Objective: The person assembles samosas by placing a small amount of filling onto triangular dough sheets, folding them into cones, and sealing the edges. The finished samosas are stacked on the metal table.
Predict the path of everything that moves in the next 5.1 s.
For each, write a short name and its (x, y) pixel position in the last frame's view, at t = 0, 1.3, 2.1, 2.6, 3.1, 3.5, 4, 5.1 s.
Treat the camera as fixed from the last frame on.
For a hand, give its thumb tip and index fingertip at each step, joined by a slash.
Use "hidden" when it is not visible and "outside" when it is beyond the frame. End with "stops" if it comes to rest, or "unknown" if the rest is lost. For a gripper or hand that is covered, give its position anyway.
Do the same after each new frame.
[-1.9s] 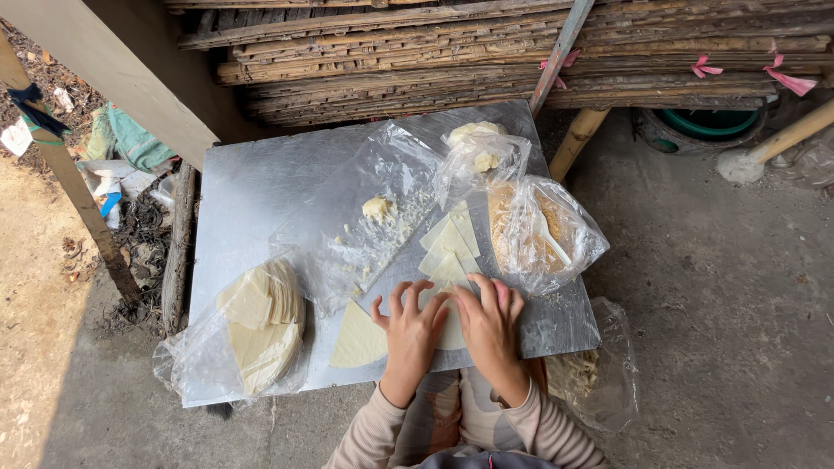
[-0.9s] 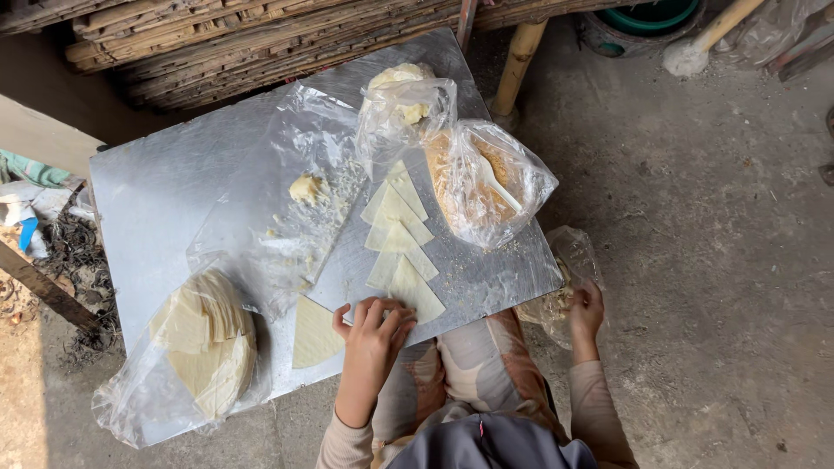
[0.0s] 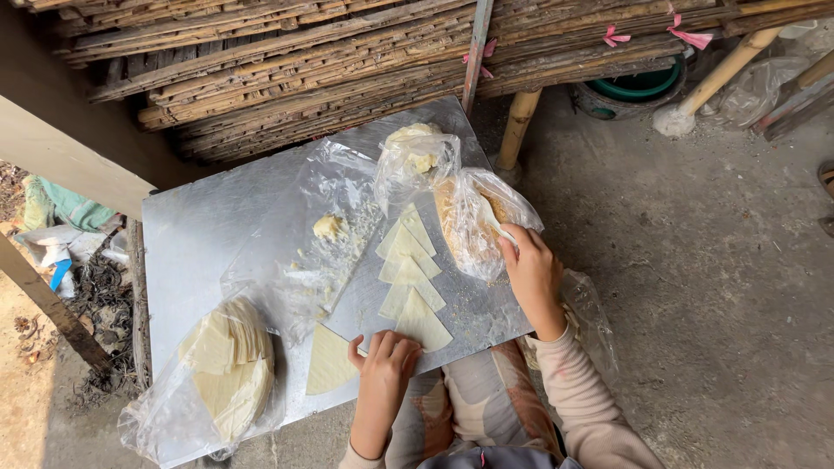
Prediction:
white plastic spoon: (494, 221) (508, 216) (493, 287) (440, 338) (510, 266) (500, 217) stops
left hand: (417, 350)/(414, 348) (418, 372)/(417, 361) (408, 366)/(404, 361) (405, 366)/(401, 363) (392, 373)/(392, 359) (395, 365)/(390, 357) (402, 364)/(399, 348) (411, 373)/(412, 352)
right hand: (504, 237)/(508, 223) (527, 222)/(522, 213) (536, 296)/(521, 291) (483, 348)/(465, 341) (552, 278)/(537, 274) (515, 255)/(521, 231) (452, 346)/(457, 337) (436, 359)/(436, 337)

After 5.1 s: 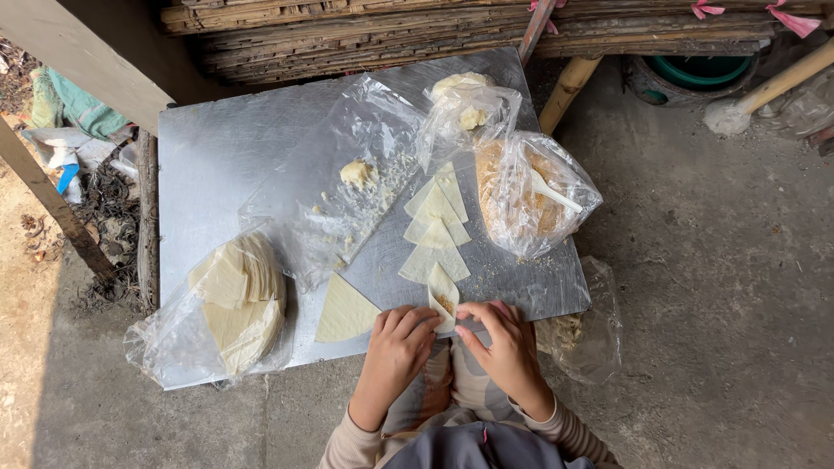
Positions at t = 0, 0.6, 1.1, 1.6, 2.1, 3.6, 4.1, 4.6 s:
triangular dough wrapper: (443, 298) (439, 296) (438, 297) (437, 295) (437, 285) stops
left hand: (432, 337)/(437, 317) (434, 334)/(433, 317) (434, 334)/(433, 314) (434, 326)/(431, 316) (430, 294)/(425, 287) (424, 302)/(429, 289) (421, 298)/(428, 287) (419, 292)/(426, 280)
right hand: (459, 327)/(463, 306) (452, 330)/(454, 312) (454, 327)/(457, 313) (450, 337)/(450, 309) (445, 291)/(453, 286) (441, 299)/(441, 285) (441, 294)/(440, 284) (439, 291)/(438, 278)

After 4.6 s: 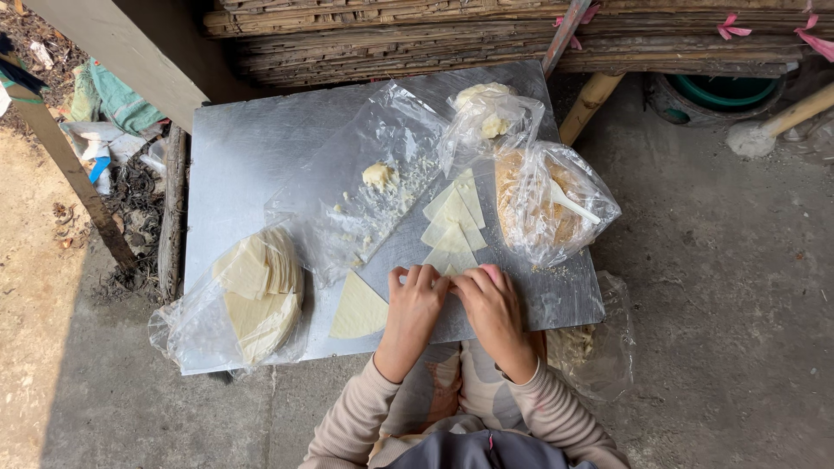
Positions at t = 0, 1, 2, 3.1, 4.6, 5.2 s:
white plastic spoon: (571, 203) (571, 203) (571, 203) (571, 203) (575, 255) (502, 314)
triangular dough wrapper: (451, 281) (448, 264) (488, 276) hidden hidden hidden
triangular dough wrapper: (450, 257) (450, 257) (470, 258) (509, 298) stops
left hand: (435, 291)/(443, 280) (443, 279)/(444, 263) (466, 285)/(466, 263) (489, 337)/(490, 311) (465, 333)/(466, 325) (463, 329)/(465, 320)
right hand: (456, 290)/(455, 277) (457, 276)/(455, 259) (492, 284)/(495, 264) (623, 271)/(631, 258) (616, 267)/(610, 264) (540, 329)/(536, 317)

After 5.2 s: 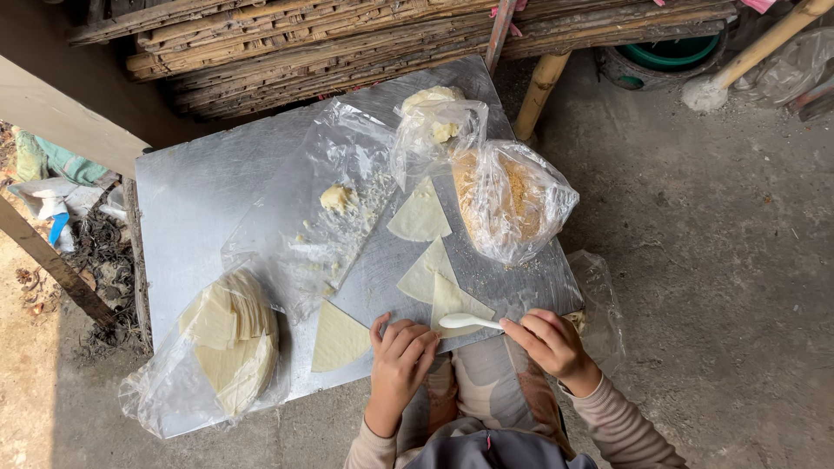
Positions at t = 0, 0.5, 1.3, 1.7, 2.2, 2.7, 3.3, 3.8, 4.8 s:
white plastic spoon: (469, 320) (541, 210) (526, 205) stops
triangular dough wrapper: (457, 309) (458, 312) (451, 306) (450, 302) (447, 300) (449, 306) (447, 302) (447, 304) (439, 296)
left hand: (434, 342)/(434, 333) (447, 348)/(452, 330) (450, 349)/(454, 331) (451, 348)/(452, 331) (453, 342)/(452, 315) (450, 345)/(454, 321) (449, 319)/(445, 314) (444, 309)/(441, 301) (439, 315)/(438, 303)
right hand: (511, 328)/(504, 318) (574, 230)/(574, 219) (472, 331)/(473, 321) (468, 337)/(463, 322) (466, 332)/(459, 310) (476, 343)/(467, 324) (463, 307)/(465, 302) (461, 316)/(459, 306) (457, 307)/(450, 301)

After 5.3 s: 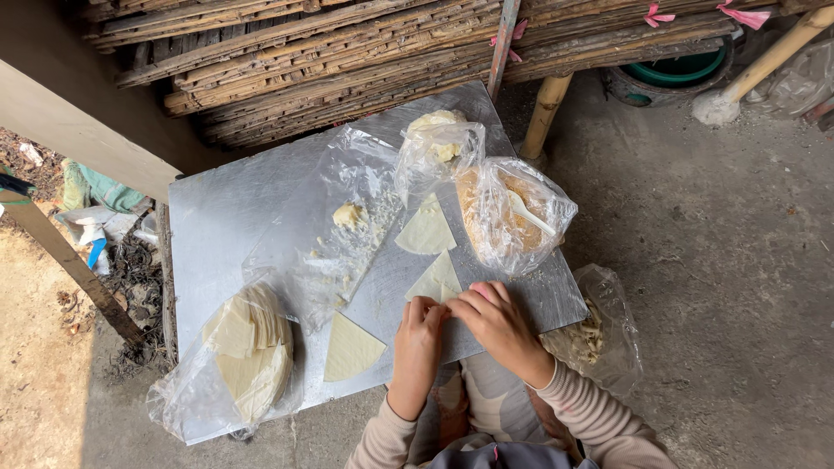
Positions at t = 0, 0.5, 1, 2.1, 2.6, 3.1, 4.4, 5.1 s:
triangular dough wrapper: (444, 302) (445, 301) (447, 303) (442, 289) (443, 280) (447, 273) hidden hidden
triangular dough wrapper: (434, 279) (434, 279) (434, 279) (434, 279) (434, 279) (456, 305) (466, 331) (453, 330)
left hand: (442, 319)/(443, 307) (439, 314)/(442, 303) (445, 309)/(443, 303) (444, 309)/(435, 284) (443, 311)/(438, 279) (447, 311)/(426, 271) (467, 348)/(465, 334) (441, 356)/(447, 332)
right hand: (463, 313)/(454, 303) (464, 311)/(453, 295) (457, 306)/(452, 295) (458, 297)/(447, 283) (456, 291)/(446, 262) (458, 275)/(458, 265) (554, 253)/(560, 233) (545, 231)/(539, 225)

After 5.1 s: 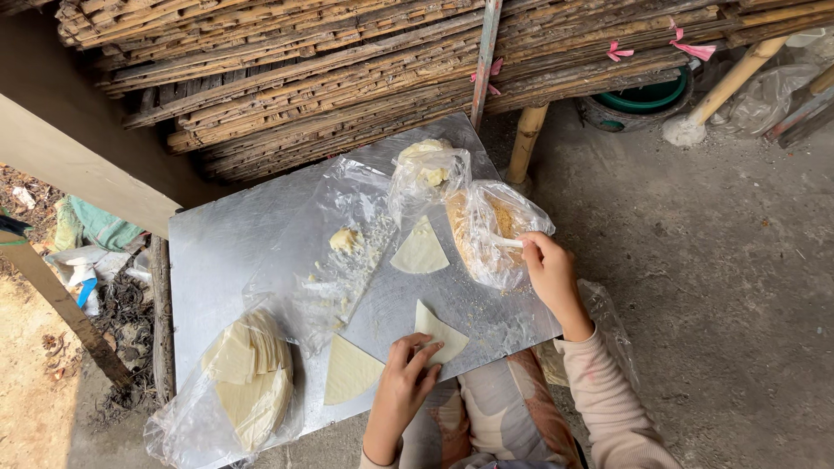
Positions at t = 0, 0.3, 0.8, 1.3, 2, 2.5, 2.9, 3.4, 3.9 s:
white plastic spoon: (506, 241) (527, 233) (477, 319) (454, 341) (508, 230) stops
triangular dough wrapper: (439, 332) (436, 330) (435, 326) (428, 328) (411, 326) (418, 322) (416, 319) (417, 318) (414, 327)
left hand: (434, 369)/(439, 344) (419, 375)/(436, 354) (425, 371)/(426, 366) (427, 369)/(423, 360) (429, 357)/(421, 350) (437, 364)/(433, 345) (440, 366)/(436, 351) (444, 369)/(435, 353) (438, 365)/(433, 356)
right hand: (527, 243)/(521, 238) (558, 236)/(549, 236) (516, 315)/(505, 311) (483, 352)/(483, 345) (516, 293)/(521, 285) (464, 347)/(467, 339) (461, 347)/(464, 338) (456, 366)/(445, 347) (459, 369)/(449, 348)

